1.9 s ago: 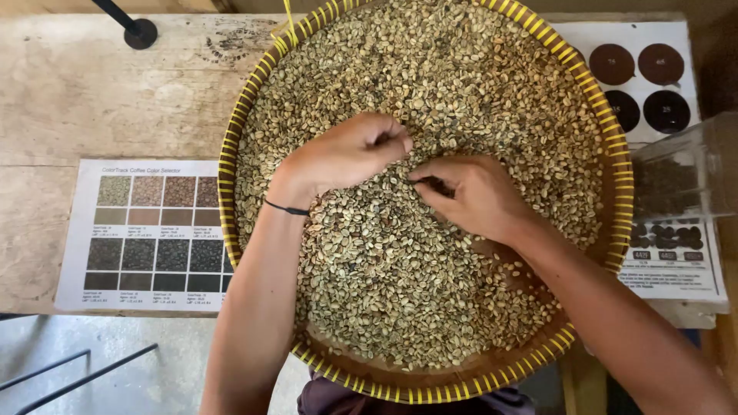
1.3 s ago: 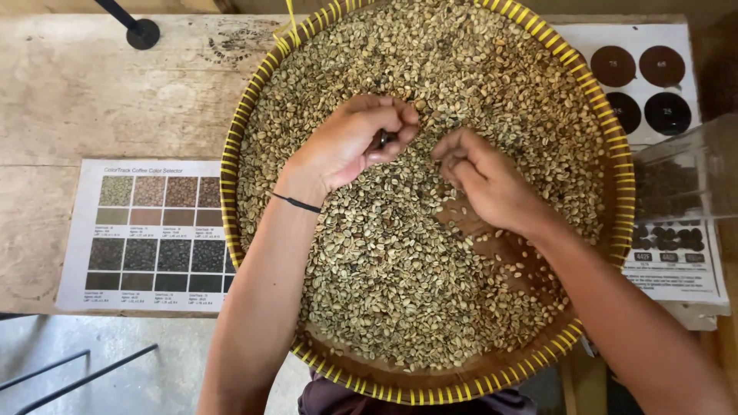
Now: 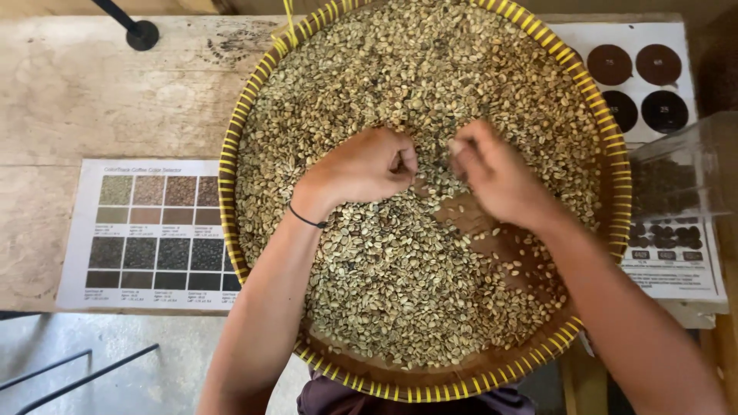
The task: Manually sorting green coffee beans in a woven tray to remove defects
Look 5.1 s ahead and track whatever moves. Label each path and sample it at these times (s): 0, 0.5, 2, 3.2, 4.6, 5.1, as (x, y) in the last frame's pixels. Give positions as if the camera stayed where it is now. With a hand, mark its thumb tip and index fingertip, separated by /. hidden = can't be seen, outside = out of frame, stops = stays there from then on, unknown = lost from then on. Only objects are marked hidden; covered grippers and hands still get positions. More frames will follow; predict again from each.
left hand: (401, 179)/(409, 183) (405, 182)/(410, 186) (408, 155)/(419, 163) (442, 209)/(445, 202) (447, 169)/(446, 169) (420, 101)/(421, 120)
right hand: (458, 150)/(456, 152) (469, 146)/(460, 169) (437, 193)/(446, 183) (484, 176)/(485, 170) (470, 227)/(460, 217) (463, 240)/(450, 227)

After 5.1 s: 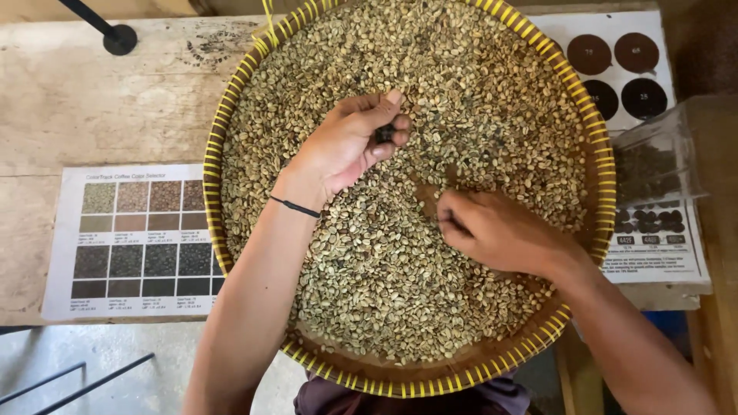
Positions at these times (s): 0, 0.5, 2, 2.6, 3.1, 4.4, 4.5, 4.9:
left hand: (400, 94)/(402, 113) (386, 111)/(404, 124) (388, 179)/(378, 182) (401, 135)/(415, 148) (404, 147)/(410, 159) (427, 176)/(436, 167) (428, 175)/(435, 172) (424, 175)/(430, 167)
right hand: (449, 232)/(437, 220) (426, 202)/(423, 201) (470, 148)/(467, 149) (445, 144)/(434, 149) (422, 168)/(421, 152) (460, 157)/(454, 156) (467, 155)/(456, 154) (454, 168)/(447, 161)

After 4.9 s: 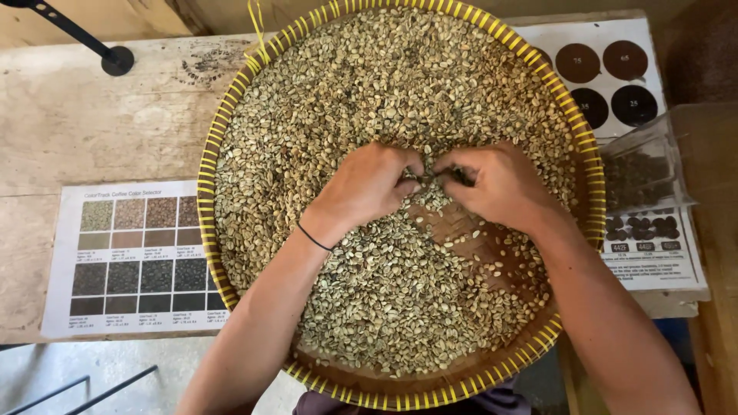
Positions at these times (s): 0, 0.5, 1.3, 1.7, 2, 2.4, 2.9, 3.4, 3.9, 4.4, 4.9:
left hand: (416, 188)/(421, 181) (418, 189)/(425, 174) (406, 148)/(408, 156) (401, 131)/(412, 145) (388, 132)/(404, 136) (386, 134)/(403, 133) (401, 166)/(414, 160) (421, 194)/(428, 188) (419, 186)/(425, 187) (424, 182)/(434, 182) (451, 173)/(457, 181)
right hand: (446, 181)/(439, 174) (448, 185)/(444, 177) (430, 187)/(422, 183) (424, 191)/(421, 184) (422, 190)/(419, 181) (419, 196)/(420, 195) (477, 129)/(463, 163) (471, 153)/(460, 158) (455, 187)/(452, 175) (491, 146)/(476, 146) (499, 147)/(476, 149)

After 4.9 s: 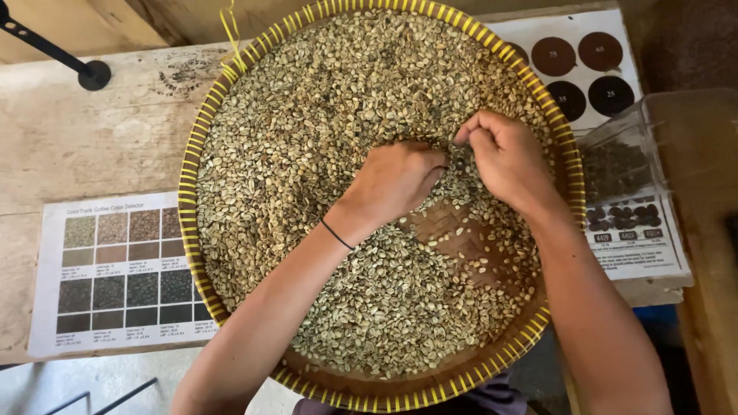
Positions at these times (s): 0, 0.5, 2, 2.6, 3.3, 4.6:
handful of dark defective beans: hidden hidden hidden (423, 189) (420, 169) hidden
left hand: (431, 171)/(438, 179) (432, 177)/(431, 179) (435, 183)/(444, 175) (411, 141)/(452, 163) (393, 131)/(449, 142) (451, 175)/(444, 128)
right hand: (476, 143)/(455, 147) (468, 178)/(466, 170) (466, 173)/(468, 169) (427, 172)/(424, 168) (470, 127)/(435, 134) (692, 112)/(699, 153)

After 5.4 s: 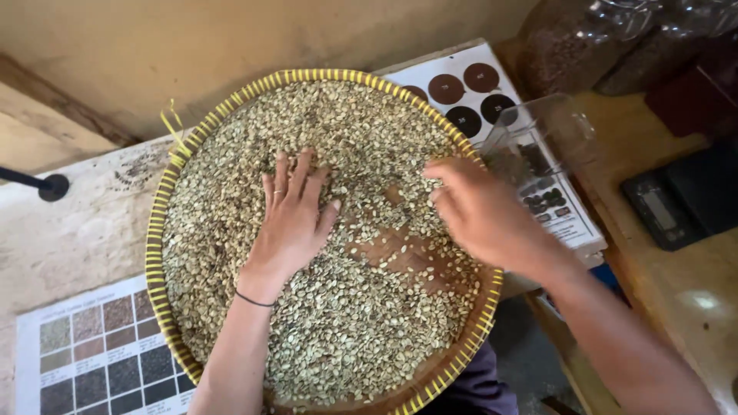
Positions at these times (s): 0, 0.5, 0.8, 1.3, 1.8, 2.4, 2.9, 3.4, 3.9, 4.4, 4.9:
left hand: (339, 208)/(326, 172) (297, 185)/(269, 164) (293, 186)/(268, 166) (289, 195)/(276, 170) (318, 223)/(319, 214) (306, 199)/(305, 200) (277, 167)/(288, 176) (290, 187)/(305, 187) (316, 208)/(325, 194) (327, 220)/(334, 212) (312, 214)/(324, 204)
right hand: (441, 200)/(424, 184) (316, 246)/(340, 187) (261, 310)/(273, 242) (325, 327)/(302, 305) (342, 208)/(336, 202) (339, 218)/(333, 216) (357, 180)/(346, 175) (339, 209)/(331, 203) (362, 198)/(353, 187) (368, 195)/(346, 186) (363, 191)/(347, 188)

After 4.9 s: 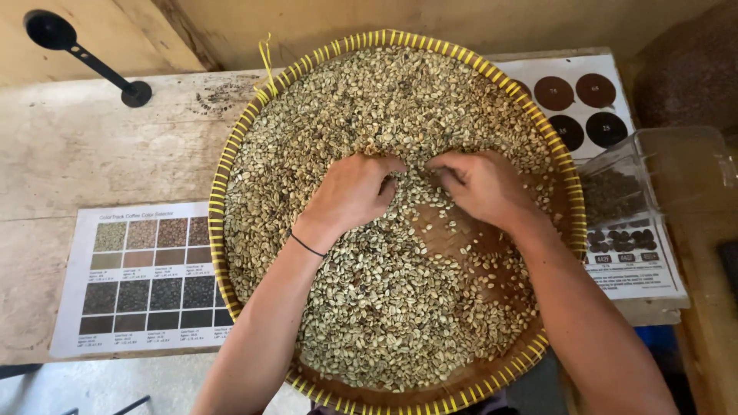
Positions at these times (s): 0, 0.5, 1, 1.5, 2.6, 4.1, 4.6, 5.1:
left hand: (392, 187)/(404, 180) (390, 181)/(389, 182) (392, 182)/(388, 184) (397, 177)/(409, 176) (401, 177)/(405, 185) (377, 130)/(387, 137) (380, 139)/(397, 150) (363, 156)/(371, 163)
right hand: (445, 177)/(429, 170) (425, 181)/(415, 171) (432, 179)/(420, 178) (447, 147)/(442, 145) (430, 175)/(424, 173) (429, 176)/(429, 168) (426, 174)/(411, 173) (398, 187)/(391, 179)

